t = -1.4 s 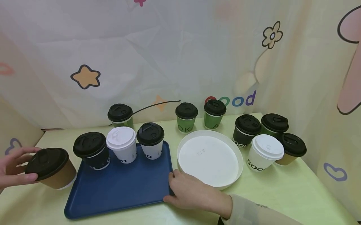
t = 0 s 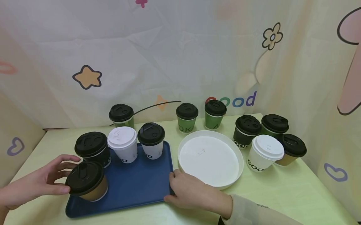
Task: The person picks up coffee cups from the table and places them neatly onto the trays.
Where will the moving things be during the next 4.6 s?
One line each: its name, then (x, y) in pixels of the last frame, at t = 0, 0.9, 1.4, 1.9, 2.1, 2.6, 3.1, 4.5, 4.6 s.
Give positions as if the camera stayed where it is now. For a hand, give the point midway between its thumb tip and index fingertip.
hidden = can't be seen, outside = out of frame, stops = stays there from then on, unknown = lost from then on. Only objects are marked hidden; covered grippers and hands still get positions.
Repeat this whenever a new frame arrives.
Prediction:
green striped-label cup with black lid: (122, 117) (122, 117) (122, 117) (122, 117) (122, 117) (124, 116) (122, 118) (97, 117) (95, 116)
left hand: (84, 168) (84, 131) (99, 118) (112, 113) (117, 113) (128, 111) (126, 114) (101, 109) (99, 108)

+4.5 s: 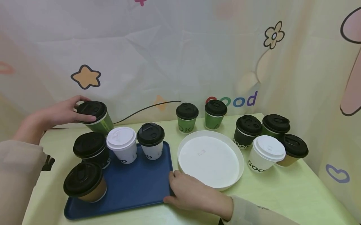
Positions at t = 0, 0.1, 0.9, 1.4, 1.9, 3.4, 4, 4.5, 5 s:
green striped-label cup with black lid: (96, 117) (94, 116) (93, 107) (94, 115) (109, 137) (124, 173) (120, 173) stops
left hand: (100, 109) (98, 108) (96, 100) (99, 106) (114, 129) (131, 163) (126, 162) (120, 154) (92, 137)

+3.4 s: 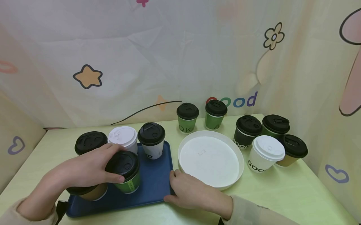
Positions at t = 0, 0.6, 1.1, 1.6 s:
left hand: (132, 162) (127, 161) (122, 153) (94, 136)

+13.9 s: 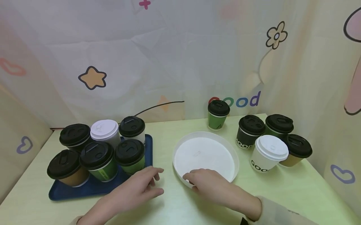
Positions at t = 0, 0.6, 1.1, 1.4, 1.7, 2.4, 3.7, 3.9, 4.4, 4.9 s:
round white tray: (205, 161) (203, 162) (203, 161) (203, 161) (203, 161) (195, 162) stops
left hand: (167, 177) (175, 160) stops
right hand: (191, 181) (186, 181) (187, 180) (189, 181) (196, 176) (225, 169) (267, 162) (265, 159) (261, 156) (257, 151)

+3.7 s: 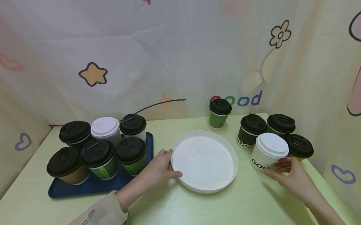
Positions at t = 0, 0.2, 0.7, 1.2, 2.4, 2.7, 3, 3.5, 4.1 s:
white GOOD cup with white lid: (269, 151) (269, 151) (264, 152) (263, 152) (209, 150) (196, 152) (189, 149) (182, 149) (182, 149)
right hand: (268, 162) (266, 158) (262, 155) (258, 151) (208, 148) (197, 149) (190, 147) (183, 147) (193, 145)

